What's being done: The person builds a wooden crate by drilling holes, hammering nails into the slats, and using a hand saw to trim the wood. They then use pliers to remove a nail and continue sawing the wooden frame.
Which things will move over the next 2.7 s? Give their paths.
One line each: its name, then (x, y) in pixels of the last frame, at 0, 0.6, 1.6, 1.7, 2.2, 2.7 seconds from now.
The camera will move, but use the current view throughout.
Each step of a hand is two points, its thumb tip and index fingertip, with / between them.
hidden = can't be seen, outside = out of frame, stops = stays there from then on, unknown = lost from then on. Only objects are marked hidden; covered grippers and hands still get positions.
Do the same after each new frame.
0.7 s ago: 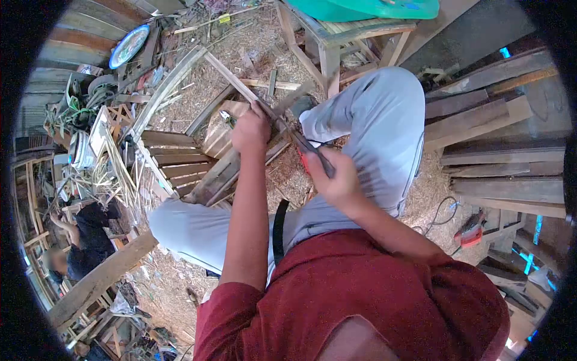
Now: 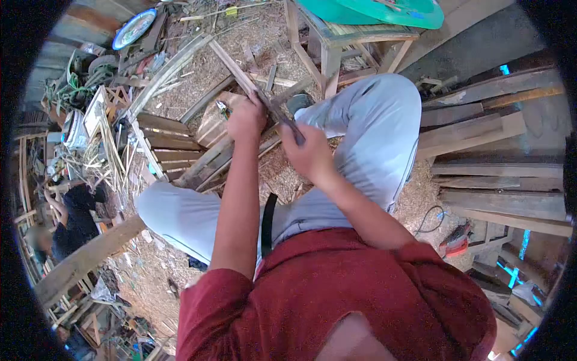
hand saw with dark handle: (279, 116) (278, 115) (279, 113) (293, 129) (276, 106) (281, 116)
right hand: (285, 128)/(291, 135) (287, 129)/(292, 136) (292, 131)/(294, 137) (304, 141)/(304, 146) (285, 121)/(290, 127) (295, 132)/(301, 142)

